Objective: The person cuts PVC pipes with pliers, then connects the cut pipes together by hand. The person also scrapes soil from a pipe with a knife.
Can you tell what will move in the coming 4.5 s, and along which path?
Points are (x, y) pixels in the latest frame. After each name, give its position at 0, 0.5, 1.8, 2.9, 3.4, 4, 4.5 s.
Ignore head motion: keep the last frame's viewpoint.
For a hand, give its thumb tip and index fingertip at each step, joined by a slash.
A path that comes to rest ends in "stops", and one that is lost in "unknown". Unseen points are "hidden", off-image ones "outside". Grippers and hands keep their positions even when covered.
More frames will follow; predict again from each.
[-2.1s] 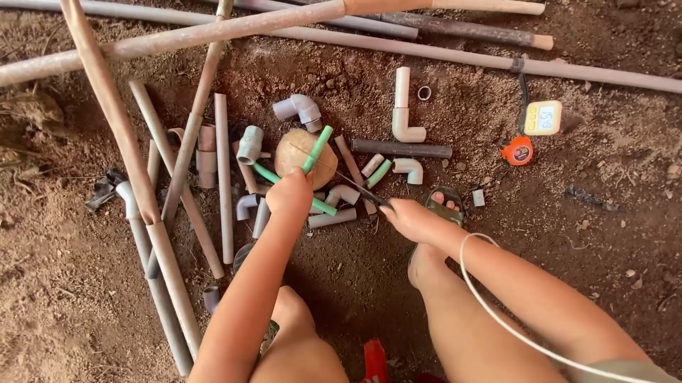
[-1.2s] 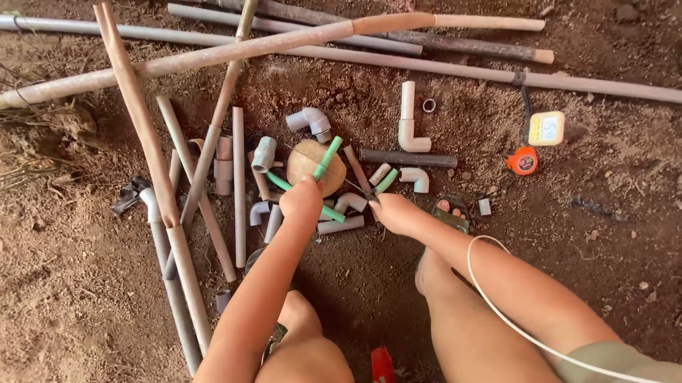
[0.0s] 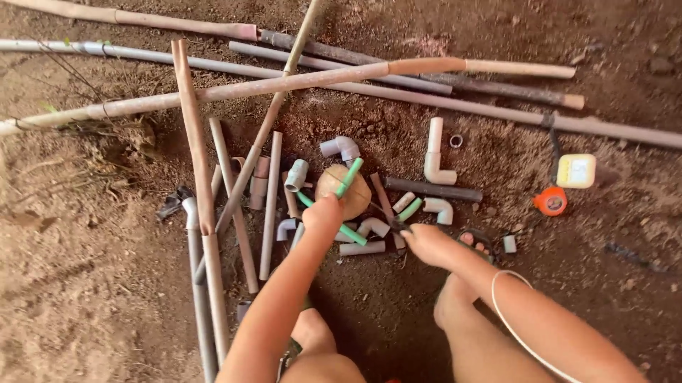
thin saw blade with black handle: (376, 205) (398, 218) (382, 203) (372, 204) (376, 208) (376, 213) (386, 214)
right hand: (403, 234)/(413, 245) (437, 247)/(447, 262) (412, 233)/(420, 227) (400, 229)/(404, 229) (407, 235)/(411, 239) (401, 246)/(412, 240) (413, 248)/(423, 248)

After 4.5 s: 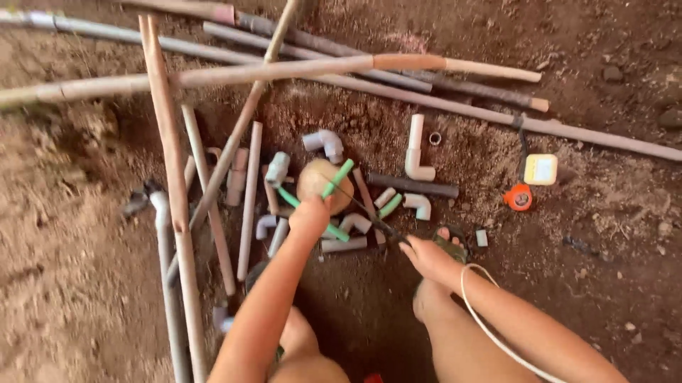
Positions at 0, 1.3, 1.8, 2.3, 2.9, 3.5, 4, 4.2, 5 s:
thin saw blade with black handle: (373, 215) (361, 207) (360, 210) (373, 218) (369, 213) (369, 215) (378, 220) (359, 208) (371, 219)
left hand: (327, 200)/(318, 212) (325, 215)/(323, 204) (329, 205)/(314, 219) (326, 204)/(315, 218) (326, 215)/(317, 209) (327, 209)/(314, 220) (328, 212)/(314, 218) (319, 214)/(321, 202) (325, 201)/(312, 215)
right hand: (401, 247)/(409, 247) (389, 232)/(392, 241) (389, 238)/(396, 243) (405, 248)/(414, 255) (398, 248)/(416, 242) (401, 243)/(410, 255) (413, 251)/(420, 245) (386, 230)/(393, 241) (403, 250)/(411, 259)

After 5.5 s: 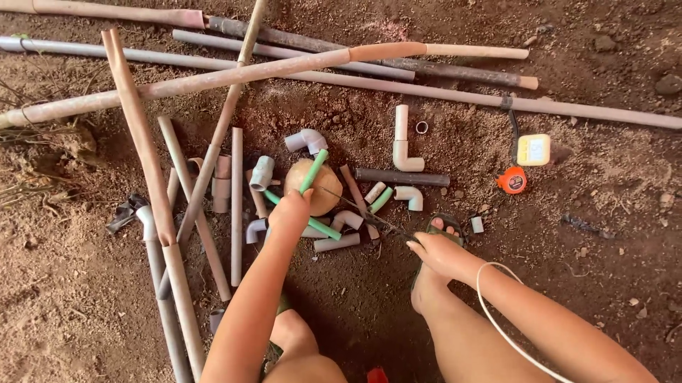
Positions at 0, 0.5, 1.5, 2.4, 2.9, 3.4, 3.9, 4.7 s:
thin saw blade with black handle: (373, 216) (372, 222) (345, 207) (334, 192) (339, 198) (338, 199) (342, 201) (345, 201)
left hand: (311, 192)/(296, 206) (313, 197)/(305, 214) (314, 192)/(308, 206) (301, 206)/(311, 186) (295, 206)/(306, 182) (306, 186)/(298, 205) (309, 187)/(305, 204) (312, 191)/(304, 209)
right hand: (412, 242)/(416, 240) (406, 234)/(412, 226) (373, 229)/(384, 227) (352, 206)/(365, 208) (368, 224)/(379, 236) (365, 222)/(377, 226) (370, 224)/(383, 231) (369, 220)/(383, 230)

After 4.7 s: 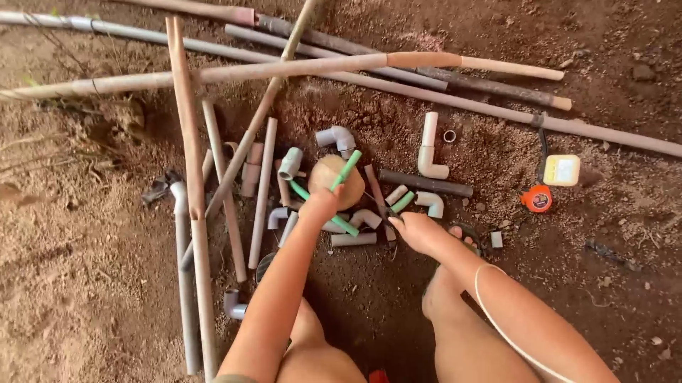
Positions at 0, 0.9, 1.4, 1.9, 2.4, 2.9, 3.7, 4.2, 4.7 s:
straight green PVC pipe: (344, 172) (346, 169) (344, 171) (347, 170) (349, 178) (347, 178) (343, 181) (332, 181) (284, 200)
thin saw blade with black handle: (371, 197) (373, 197) (371, 202) (370, 197) (362, 195) (377, 212) (368, 209) (363, 209) (417, 168)
left hand: (339, 186)/(327, 204) (340, 182)/(328, 200) (337, 185)/(324, 203) (340, 186)/(326, 203) (344, 192)/(328, 209) (340, 192)/(327, 210) (330, 198)/(316, 211) (319, 203)/(307, 205) (269, 230)/(250, 222)
right hand: (393, 217)/(404, 230) (402, 223)/(412, 233) (398, 228)/(412, 230) (396, 226)/(404, 241) (381, 213)/(394, 215) (399, 237)/(407, 252) (396, 242)/(411, 240) (399, 241)/(410, 247) (457, 216)/(468, 233)

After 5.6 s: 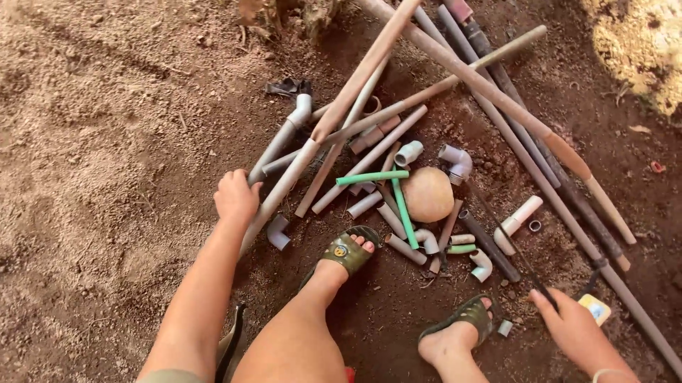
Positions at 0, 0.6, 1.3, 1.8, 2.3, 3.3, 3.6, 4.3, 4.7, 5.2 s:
straight green PVC pipe: (372, 177) (372, 177) (372, 177) (372, 177) (373, 186) (427, 208) (431, 208) stops
thin saw blade with black handle: (511, 245) (527, 261) (526, 306) (516, 313) (511, 299) (456, 231) (452, 233) (441, 222) (443, 230) (454, 256)
long beige pipe with split tan section: (334, 115) (331, 107) (324, 95) (318, 96) (317, 101) stops
left hand: (260, 184)/(247, 181) (288, 194)/(267, 181) (278, 191)/(263, 191) (286, 169)/(274, 147) (352, 208)/(345, 189) (412, 218)/(397, 216) (419, 217)/(401, 222) (423, 214)/(403, 218) stops
right hand: (536, 297)/(539, 301) (561, 319)/(566, 317) (533, 339)/(537, 338) (530, 346)/(536, 348) (518, 326)/(514, 332) (472, 261)/(468, 265) (467, 262)/(459, 272) (452, 255)/(440, 267) (453, 261)/(442, 269) (474, 302)/(463, 305)

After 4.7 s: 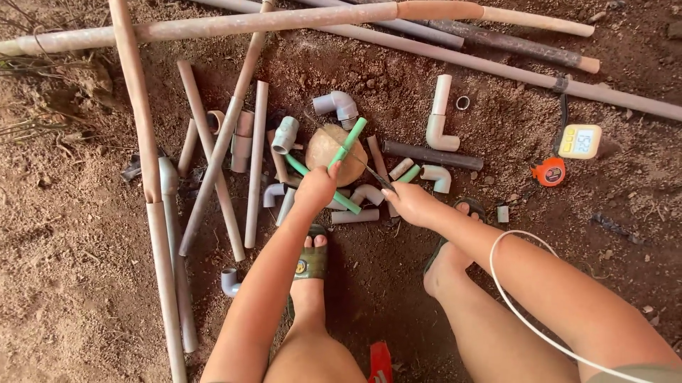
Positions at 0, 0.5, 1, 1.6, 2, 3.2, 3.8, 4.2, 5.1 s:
thin saw blade with black handle: (363, 165) (389, 182) (358, 165) (381, 181) (372, 175) (357, 171) (372, 182) (358, 173) (385, 206)
left hand: (337, 163)/(329, 180) (340, 166)/(329, 182) (337, 173)/(324, 189) (339, 172)/(325, 188) (336, 172)/(323, 189) stops
right hand: (388, 189)/(390, 198) (429, 215)/(429, 218) (390, 190)/(394, 202) (419, 214)/(424, 216) (405, 200)/(412, 203) (383, 193)/(388, 191) (406, 220)/(409, 227) (384, 200)/(390, 206) (421, 225)/(429, 220)

